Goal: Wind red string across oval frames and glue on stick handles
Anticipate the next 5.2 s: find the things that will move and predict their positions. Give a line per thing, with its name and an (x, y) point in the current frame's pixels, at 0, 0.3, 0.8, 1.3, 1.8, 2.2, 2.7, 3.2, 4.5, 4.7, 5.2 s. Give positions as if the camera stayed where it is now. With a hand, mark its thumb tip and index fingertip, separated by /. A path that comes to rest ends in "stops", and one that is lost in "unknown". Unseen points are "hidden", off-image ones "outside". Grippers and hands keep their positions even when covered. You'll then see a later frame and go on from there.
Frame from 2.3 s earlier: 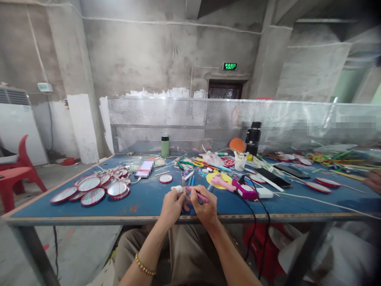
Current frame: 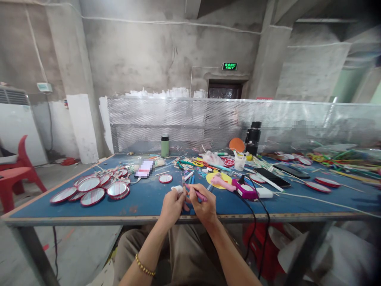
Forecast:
pink marker pen: (201, 195) (201, 196) (200, 196) (201, 195) (239, 193) (207, 186) hidden hidden (198, 175) stops
wooden craft stick with colored stripes: (184, 184) (184, 184) (184, 184) (184, 183) (183, 186) (183, 185) (182, 182) (182, 181) (184, 176) (183, 183) (180, 187)
left hand: (188, 190)/(188, 198) (187, 191)/(187, 198) (187, 190)/(187, 198) (187, 190)/(188, 197) (188, 191)/(187, 194) (189, 190)/(186, 194) (186, 188)/(186, 194) (187, 183)/(184, 191) (186, 177)/(184, 186) (174, 190)/(175, 193) (174, 199)/(175, 201)
right hand: (192, 190)/(187, 189) (192, 189)/(187, 189) (192, 190)/(186, 190) (194, 189)/(188, 189) (229, 184)/(223, 184) (204, 186)/(200, 183) (198, 181)/(198, 183) (190, 191)/(188, 189) (186, 182)/(188, 186) (186, 189)/(188, 191) (184, 193)/(186, 195)

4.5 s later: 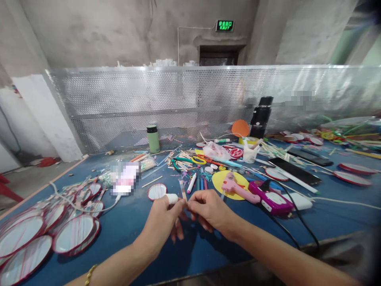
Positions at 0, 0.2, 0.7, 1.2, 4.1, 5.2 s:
wooden craft stick with colored stripes: (183, 193) (184, 204) (180, 208) stops
pink hot glue gun: (236, 188) (236, 188) (236, 188) (236, 188) (233, 183) (209, 198)
left hand: (187, 198)/(186, 213) (170, 219)/(172, 222) (171, 231)/(173, 235) (173, 232)/(175, 230) unknown
right hand: (187, 206)/(191, 214) (189, 215)/(192, 220) (186, 219)/(190, 226) (183, 222)/(181, 216) (236, 187)/(229, 198) (210, 203)/(216, 219)

